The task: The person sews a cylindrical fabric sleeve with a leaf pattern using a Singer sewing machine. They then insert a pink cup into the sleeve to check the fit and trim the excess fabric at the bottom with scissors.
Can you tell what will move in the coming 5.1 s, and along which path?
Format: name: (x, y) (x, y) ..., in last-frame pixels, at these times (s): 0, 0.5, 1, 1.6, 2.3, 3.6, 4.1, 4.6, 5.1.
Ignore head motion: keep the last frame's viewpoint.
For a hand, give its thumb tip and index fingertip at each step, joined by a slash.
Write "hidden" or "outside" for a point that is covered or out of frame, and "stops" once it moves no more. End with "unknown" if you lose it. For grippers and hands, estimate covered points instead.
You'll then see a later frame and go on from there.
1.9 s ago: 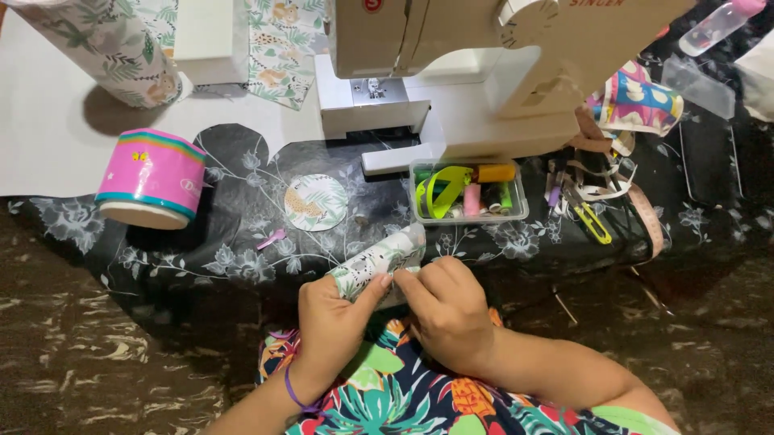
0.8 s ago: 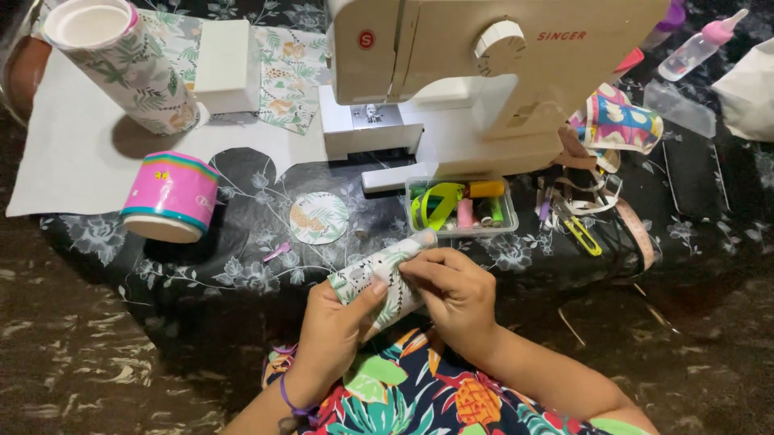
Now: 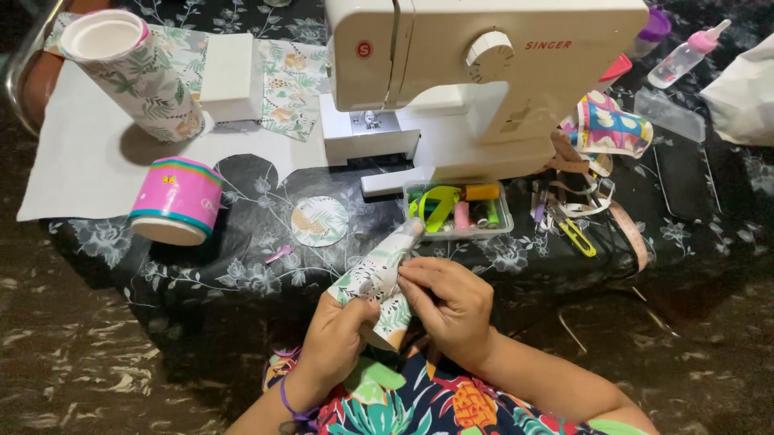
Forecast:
leaf-patterned fabric sleeve: (379, 286) (377, 294) (371, 290) (378, 292) (393, 310) (389, 304) (393, 303) (392, 305) (403, 279)
left hand: (376, 307)/(361, 320) (349, 308)/(349, 299) (335, 309)/(306, 317) (339, 301)/(319, 284) (403, 288)/(408, 278) (396, 284)/(389, 291) (404, 277)/(405, 275) (405, 279)/(401, 272) (396, 262)/(398, 251)
right hand: (402, 280)/(400, 273) (425, 280)/(408, 265) (430, 275)/(427, 263) (418, 281)/(422, 274) (424, 292)/(423, 290) (418, 287)/(420, 281) (418, 283)/(420, 277) (415, 280)/(419, 271) (407, 258)/(421, 244)

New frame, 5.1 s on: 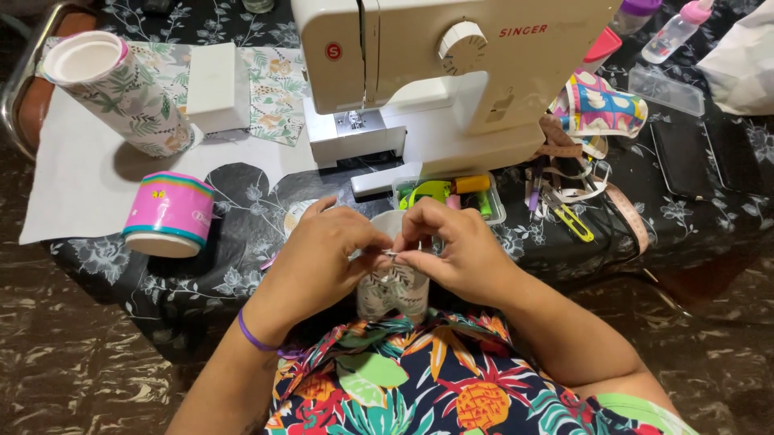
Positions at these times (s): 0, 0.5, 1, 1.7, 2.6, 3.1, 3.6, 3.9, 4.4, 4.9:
leaf-patterned fabric sleeve: (394, 278) (349, 267) (348, 278) (351, 277) (354, 290) (360, 292) stops
left hand: (387, 261)/(389, 250) (314, 265)/(313, 259) (305, 297)/(302, 301) (308, 293)/(306, 298) (307, 293)/(305, 301) (314, 291)/(316, 288) (326, 294)/(322, 296) stops
right hand: (396, 256)/(409, 241) (424, 300)/(425, 294) (389, 281)/(384, 275) (397, 282)/(411, 264) (387, 289)/(400, 291) (392, 286)/(403, 298) (391, 283)/(395, 291) (385, 296)/(395, 296) (393, 285)/(402, 290) (397, 283)/(411, 294)

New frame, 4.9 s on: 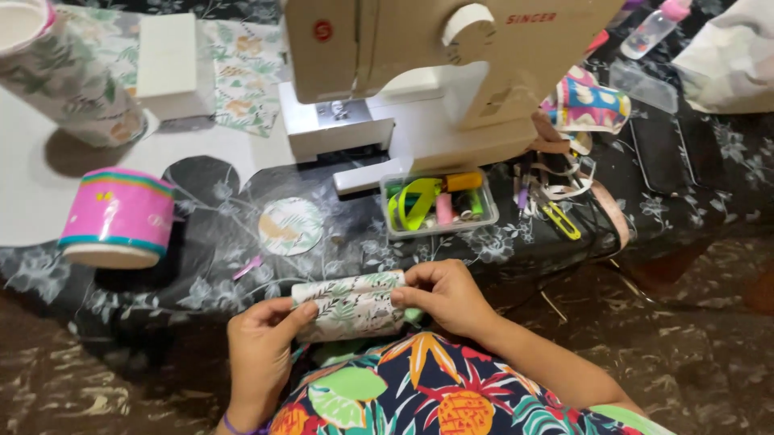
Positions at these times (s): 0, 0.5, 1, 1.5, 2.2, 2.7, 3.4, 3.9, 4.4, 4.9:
left hand: (314, 307)/(301, 304) (315, 291)/(303, 285) (319, 289)/(305, 281) (323, 283)/(309, 276) stops
right hand: (390, 293)/(404, 305) (419, 216)/(412, 214) (419, 217)/(424, 218) (434, 214)/(429, 213) (421, 228)/(423, 218) (424, 224)/(424, 217) (424, 217)/(410, 211) (436, 197)/(426, 175) (375, 293)/(357, 271) (355, 288)/(341, 286)

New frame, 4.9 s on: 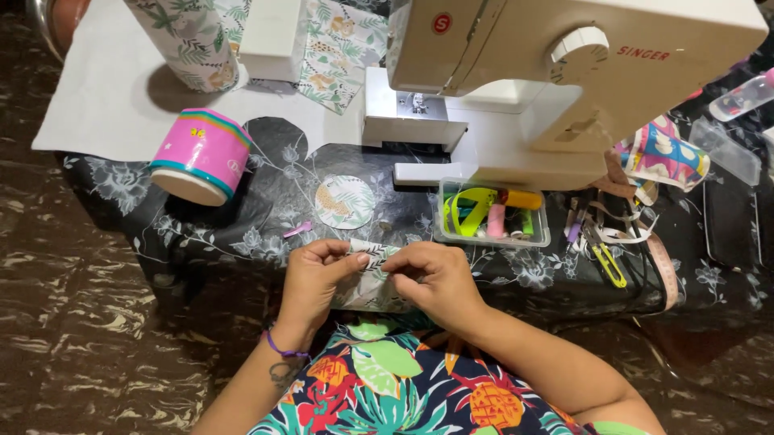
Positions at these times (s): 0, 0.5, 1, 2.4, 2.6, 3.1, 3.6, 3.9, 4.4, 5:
left hand: (364, 256)/(355, 250) (364, 256)/(356, 248) (365, 256)/(353, 248) (371, 252)/(360, 256) (370, 253)/(359, 256) (368, 254)/(360, 259) (372, 250)/(366, 254) (368, 253)/(363, 262) (374, 262)/(371, 272) (326, 258)/(328, 262)
right hand: (395, 271)/(384, 265) (388, 270)/(377, 263) (389, 265)/(382, 262) (386, 261)/(384, 253) (385, 261)/(385, 252) (381, 262)/(386, 248) (386, 253)/(398, 238) (389, 256)/(396, 245) (393, 260)/(395, 251) (440, 264)/(450, 261)

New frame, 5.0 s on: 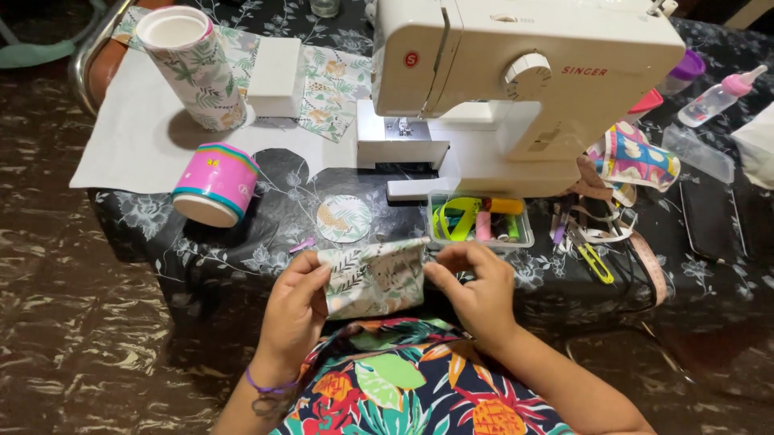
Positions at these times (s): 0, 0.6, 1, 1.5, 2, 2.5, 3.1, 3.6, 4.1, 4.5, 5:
leaf-patterned fabric sleeve: (374, 279) (377, 309) (370, 300) (378, 298) (385, 306) (414, 301) (423, 289) (422, 283) (420, 283) (418, 282) (398, 258)
left hand: (326, 267)/(329, 270) (323, 274)/(322, 281) (321, 274)/(329, 273) (323, 279)/(324, 272) (358, 303)/(360, 291) (391, 304)/(377, 253) (404, 259)/(410, 260) (406, 258)/(415, 257) (409, 257)/(417, 257) (419, 263)/(420, 256) (393, 228)/(392, 222)
right hand: (428, 265)/(438, 262) (418, 287)/(419, 295) (414, 285)/(426, 277) (424, 287)/(420, 290) (429, 287)/(428, 294) (439, 278)/(448, 279) (437, 260)/(440, 269) (437, 261)/(440, 266) (420, 254)/(430, 253) (419, 249)/(422, 246) (462, 237)/(464, 233)

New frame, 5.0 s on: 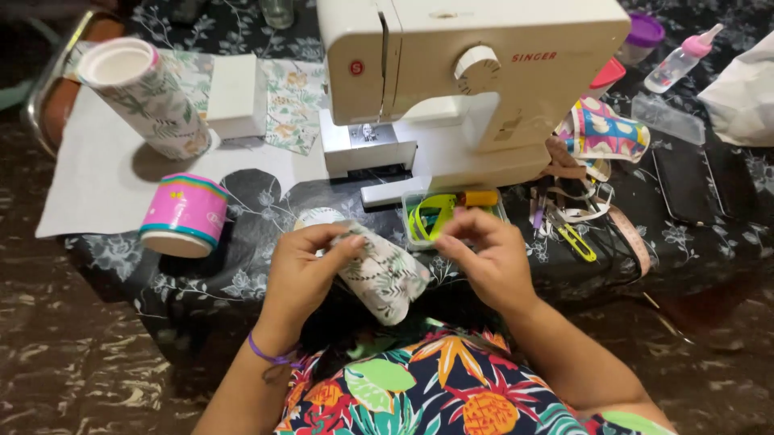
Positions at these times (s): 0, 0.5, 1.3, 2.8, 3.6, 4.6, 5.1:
leaf-patterned fabric sleeve: (373, 268) (389, 288) (388, 285) (309, 229) (274, 222) (263, 175) (281, 192)
pink cup with teal stripes: (185, 215) (185, 215) (185, 215) (185, 215) (185, 215) (185, 215) (188, 199)
left hand: (365, 238)/(364, 233) (351, 261)/(354, 261) (345, 281)/(345, 283) (267, 243)/(270, 238) (461, 250)/(456, 253) (243, 207)/(252, 199) (202, 183)/(145, 140)
right hand: (435, 239)/(437, 234) (409, 285)/(405, 278) (420, 263)/(418, 257) (385, 278)/(380, 234) (251, 404)/(177, 418) (313, 196)/(309, 160) (327, 194)/(320, 175)

